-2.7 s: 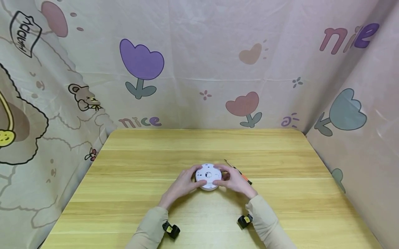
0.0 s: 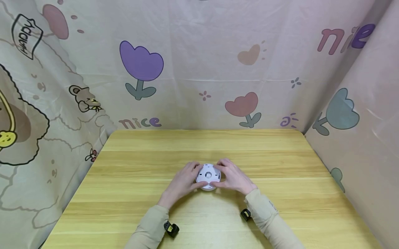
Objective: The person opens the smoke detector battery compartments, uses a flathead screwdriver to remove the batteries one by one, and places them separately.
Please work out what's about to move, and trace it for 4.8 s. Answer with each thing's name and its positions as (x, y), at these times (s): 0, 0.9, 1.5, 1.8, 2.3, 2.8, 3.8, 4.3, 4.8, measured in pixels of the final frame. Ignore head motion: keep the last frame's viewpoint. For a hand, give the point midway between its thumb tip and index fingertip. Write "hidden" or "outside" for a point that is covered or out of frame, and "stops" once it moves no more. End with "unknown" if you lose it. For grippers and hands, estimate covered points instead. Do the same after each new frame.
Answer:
white oblong mounting plate: (208, 175) (224, 167) (242, 160) (251, 157) (255, 159) stops
right hand: (208, 178) (223, 171) (243, 163) (251, 160) (255, 161) (255, 163) (252, 167) (238, 177) (235, 177)

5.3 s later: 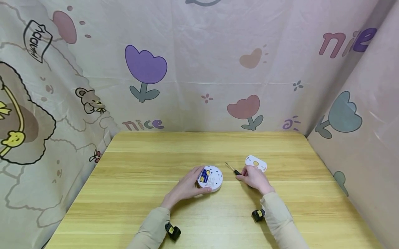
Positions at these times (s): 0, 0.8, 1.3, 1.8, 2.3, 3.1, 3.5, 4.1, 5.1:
black and orange screwdriver: (239, 174) (241, 171) (240, 166) (237, 166) (236, 165) (231, 165) (228, 165) (223, 164) (226, 163)
right hand: (237, 179) (237, 175) (236, 171) (236, 170) (233, 166) (229, 167) (226, 166) (219, 165) (224, 162)

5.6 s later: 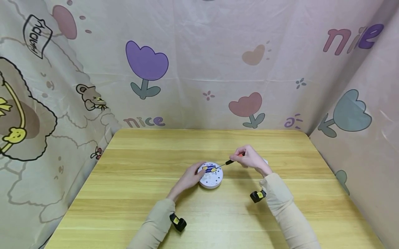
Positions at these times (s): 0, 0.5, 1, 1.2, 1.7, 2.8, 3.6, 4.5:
black and orange screwdriver: (230, 162) (232, 163) (230, 163) (228, 163) (232, 163) (237, 163) stops
left hand: (201, 168) (201, 168) (202, 168) (202, 168) (202, 168) (202, 168) (204, 171) (206, 174)
right hand: (229, 161) (232, 163) (228, 163) (225, 163) (232, 163) (236, 164) stops

